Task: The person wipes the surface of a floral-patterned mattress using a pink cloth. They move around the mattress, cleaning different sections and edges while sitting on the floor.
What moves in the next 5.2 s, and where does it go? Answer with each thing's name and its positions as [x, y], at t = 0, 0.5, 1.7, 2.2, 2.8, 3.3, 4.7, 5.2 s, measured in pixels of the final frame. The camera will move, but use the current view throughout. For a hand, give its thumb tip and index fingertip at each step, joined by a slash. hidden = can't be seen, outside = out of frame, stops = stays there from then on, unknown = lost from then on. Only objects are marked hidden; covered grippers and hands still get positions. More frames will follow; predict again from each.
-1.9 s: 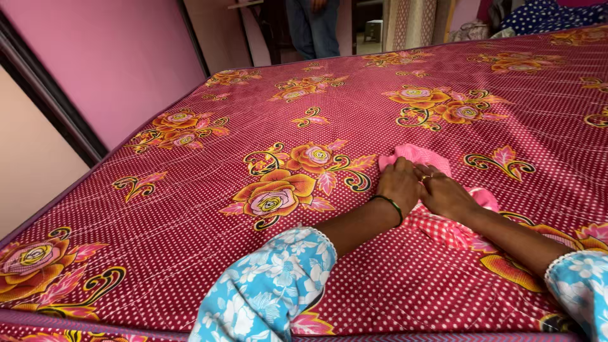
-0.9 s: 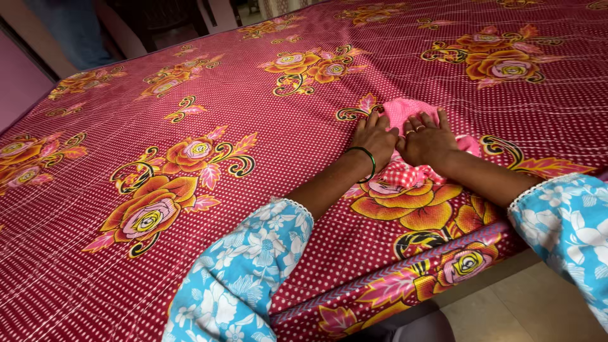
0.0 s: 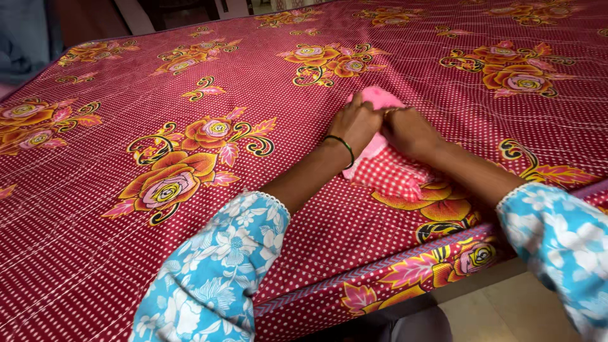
pink cloth with red checked patch: [383, 144] [425, 166] [370, 123] [265, 134] [307, 107] [307, 110] [264, 93] [261, 96]
left hand: [368, 125]/[371, 118] [410, 172]/[411, 162] [354, 120]/[363, 107] [259, 142]/[254, 136] [298, 110]/[292, 104] [292, 118]/[292, 108] [224, 62]/[219, 44] [225, 66]/[216, 60]
right hand: [386, 130]/[389, 131] [417, 158]/[419, 143] [361, 122]/[370, 120] [269, 139]/[261, 119] [303, 107]/[308, 93] [300, 110]/[303, 97] [283, 39]/[291, 47] [293, 56]/[306, 72]

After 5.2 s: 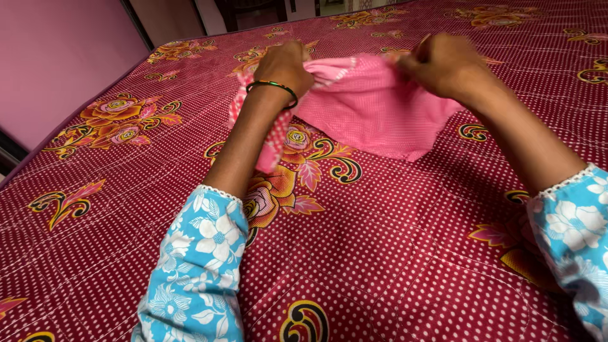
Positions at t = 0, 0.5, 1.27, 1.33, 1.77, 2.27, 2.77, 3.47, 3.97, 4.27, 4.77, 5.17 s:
pink cloth with red checked patch: [351, 106] [365, 93] [400, 88] [395, 80] [393, 77] [351, 50] [325, 123] stops
left hand: [315, 71]/[306, 63] [336, 52]/[335, 95] [347, 34]/[354, 7] [343, 20]/[344, 7] [328, 47]/[308, 39] [283, 60]/[281, 62] [335, 125]/[320, 109] [336, 135]/[317, 113] [335, 137]/[317, 114] [337, 132]/[318, 110] [331, 133]/[314, 112] [326, 132]/[309, 111]
right hand: [402, 61]/[412, 81] [387, 50]/[385, 48] [441, 14]/[443, 3] [437, 21]/[440, 6] [433, 26]/[441, 16] [395, 85]/[382, 80] [339, 139]/[334, 117] [340, 148]/[336, 122] [339, 149]/[335, 124] [340, 146]/[336, 120] [339, 147]/[337, 121] [331, 146]/[331, 121]

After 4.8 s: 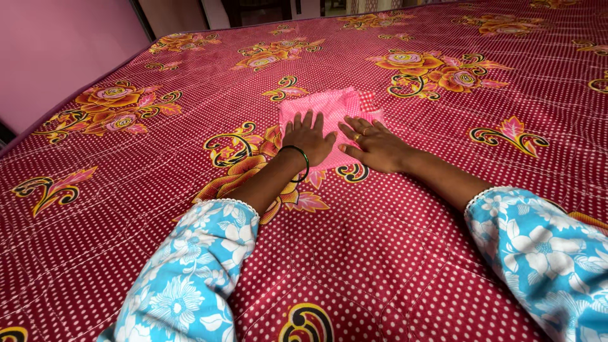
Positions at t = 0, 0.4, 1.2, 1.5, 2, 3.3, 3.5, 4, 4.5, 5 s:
pink cloth with red checked patch: [329, 123] [327, 123] [327, 117] [328, 118] [310, 115] [301, 124] [300, 129] [290, 129] [296, 159] [284, 167]
left hand: [335, 134]/[318, 112] [331, 133]/[313, 111] [331, 124]/[307, 104] [311, 115]/[306, 106] [279, 94]/[281, 84] [287, 122]/[280, 102] [289, 126]/[284, 113] [270, 129]/[269, 113] [270, 158]/[278, 141] [257, 163]/[268, 146]
right hand: [343, 148]/[342, 122] [335, 147]/[336, 123] [336, 140]/[333, 115] [347, 123]/[339, 101] [323, 86]/[328, 80] [310, 114]/[306, 107] [311, 121]/[305, 115] [310, 121]/[304, 111] [312, 153]/[306, 147] [309, 159]/[298, 154]

